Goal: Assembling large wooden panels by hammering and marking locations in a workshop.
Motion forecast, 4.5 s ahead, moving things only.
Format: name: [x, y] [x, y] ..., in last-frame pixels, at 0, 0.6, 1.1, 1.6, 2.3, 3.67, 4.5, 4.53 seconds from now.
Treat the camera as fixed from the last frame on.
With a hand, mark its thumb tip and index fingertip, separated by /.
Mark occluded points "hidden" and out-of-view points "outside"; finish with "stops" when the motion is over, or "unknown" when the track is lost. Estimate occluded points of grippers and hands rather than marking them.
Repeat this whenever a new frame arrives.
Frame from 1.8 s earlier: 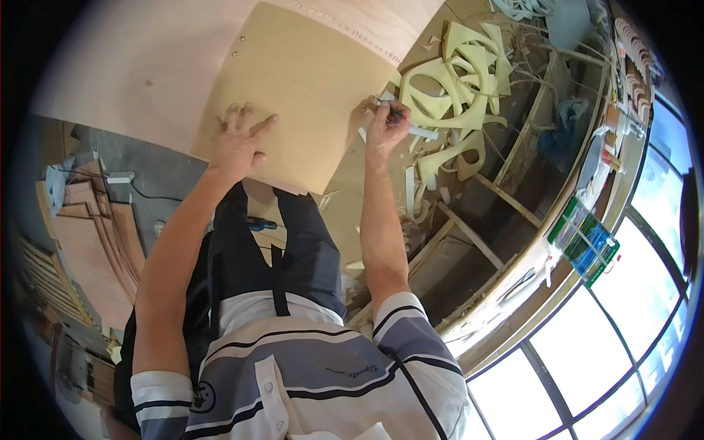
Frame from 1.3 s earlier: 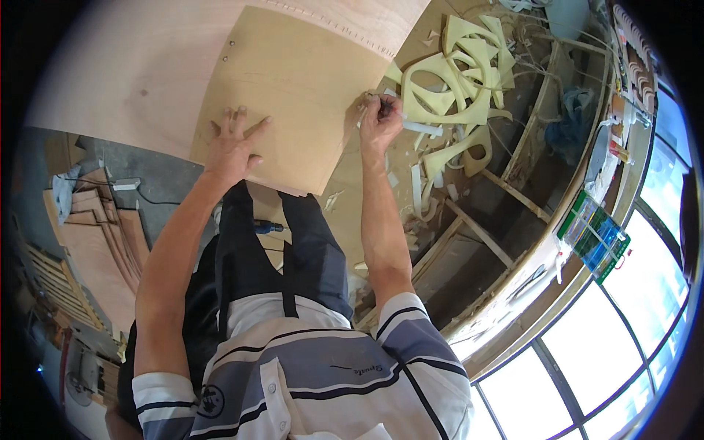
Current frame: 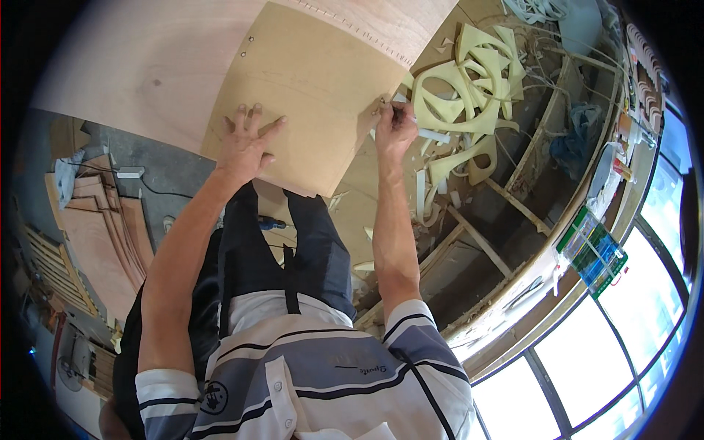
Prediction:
tan template board with holes: [305, 97] [305, 97] [305, 97] [305, 97] [317, 110] [59, 122] [46, 218] [50, 226]
marking pen: [395, 110] [394, 129] [390, 125] [389, 125] [361, 172] [89, 231] [40, 191] [40, 196]
left hand: [268, 157]/[285, 117] [268, 157]/[284, 118] [268, 155]/[284, 117] [268, 155]/[284, 116] [266, 145]/[237, 117] [123, 173]/[151, 161] [61, 244]/[61, 234] [63, 247]/[62, 237]
right hand: [388, 105]/[391, 106] [386, 119]/[387, 120] [382, 118]/[385, 118] [380, 120]/[382, 119] [354, 168]/[360, 173] [85, 237]/[115, 229] [45, 224]/[40, 185] [46, 225]/[40, 185]

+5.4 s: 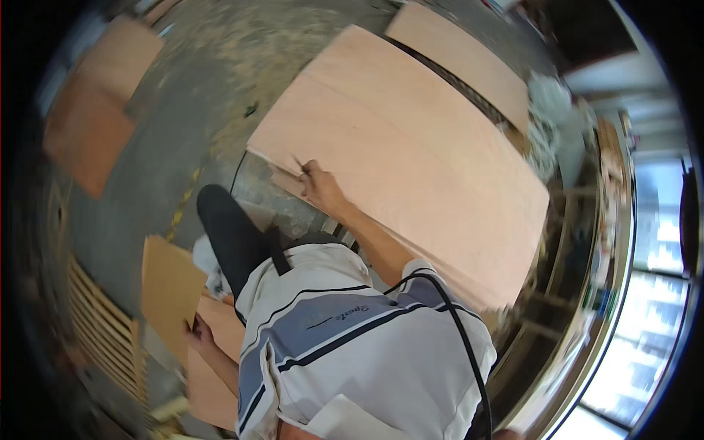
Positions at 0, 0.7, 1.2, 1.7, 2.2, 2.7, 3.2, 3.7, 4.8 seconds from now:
tan template board with holes: [171, 295] [138, 82] [185, 96] [167, 182] [144, 260] [165, 265] stops
marking pen: [301, 166] [211, 115] [207, 127] [166, 209] [125, 255] [157, 254] [163, 250] [156, 251] hidden
white woven sack: [207, 262] [207, 262] [207, 262] [207, 262] [207, 262] [207, 262] [207, 262] [207, 262] [224, 262]
left hand: [181, 316]/[181, 307] [135, 103]/[140, 101] [169, 111]/[174, 113] [165, 157]/[168, 158] [176, 192]/[178, 190] [209, 241]/[214, 242] [222, 227]/[228, 228] [227, 263]/[235, 268] [202, 259]/[203, 262]
right hand: [314, 176]/[313, 169] [208, 124]/[208, 127] [199, 127]/[198, 130] [160, 203]/[161, 203] [127, 250]/[130, 249] [159, 250]/[158, 249] [160, 245]/[157, 247] [181, 230]/[182, 233] [227, 279]/[231, 286]

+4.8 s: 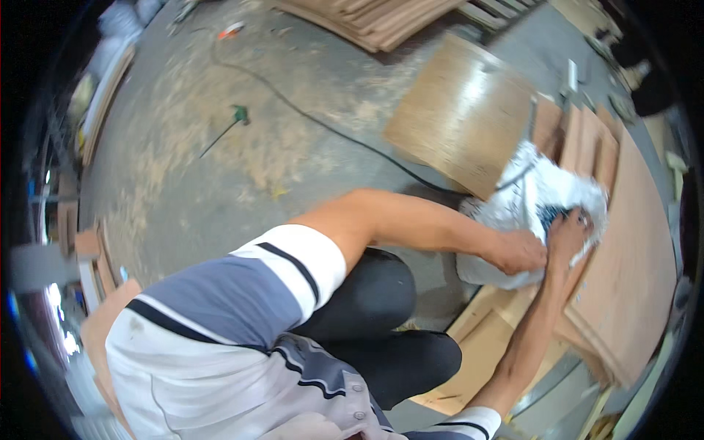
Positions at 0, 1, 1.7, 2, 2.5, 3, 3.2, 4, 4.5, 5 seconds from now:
white woven sack: [530, 220] [529, 228] [495, 192] stops
handful of small metal T-nuts: hidden [257, 55] [257, 55] [257, 55] [257, 55] hidden hidden hidden hidden [258, 77]
left hand: [525, 268]/[533, 266] [471, 248]/[479, 235] [235, 116]/[237, 117] [250, 89]/[248, 86] [250, 55]/[247, 55] [276, 54]/[274, 52] [269, 51]/[268, 53] [218, 72]/[221, 78] [254, 66]/[252, 66] [254, 71]/[258, 72]
right hand: [565, 219]/[578, 214] [568, 221]/[573, 213] [429, 143]/[430, 131] [384, 170]/[388, 164] [310, 171]/[318, 164] [305, 190]/[313, 182] [305, 163]/[312, 155] [260, 72]/[261, 69] [259, 66]/[260, 64] [258, 60]/[258, 56]

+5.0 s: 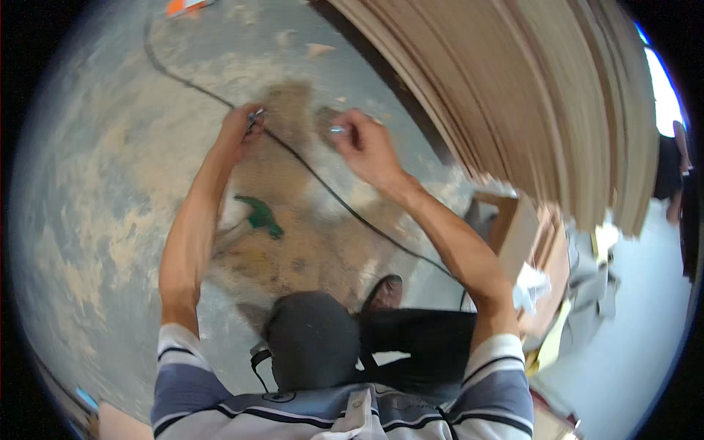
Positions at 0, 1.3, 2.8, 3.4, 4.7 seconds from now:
white woven sack: [530, 290] [510, 292] [480, 385] [285, 437] hidden
handful of small metal T-nuts: [255, 118] [430, 297] outside outside hidden
left hand: [255, 108]/[260, 110] [440, 251]/[440, 279] outside outside unknown
right hand: [335, 137]/[331, 125] [512, 305]/[513, 303] [493, 391]/[493, 377] outside/[332, 426] unknown

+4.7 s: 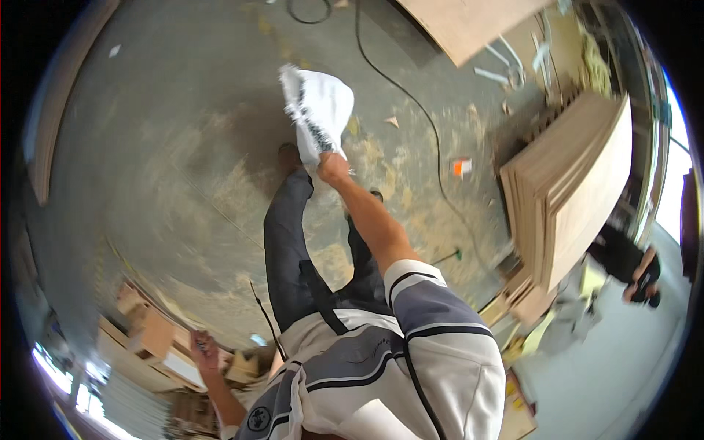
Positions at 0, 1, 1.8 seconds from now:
handful of small metal T-nuts: [204, 348] [460, 298] [464, 265]
left hand: [196, 329]/[203, 334] [463, 302]/[458, 305] [471, 258]/[468, 266]
right hand: [333, 163]/[333, 161] [433, 269]/[431, 271] [443, 276]/[438, 280]

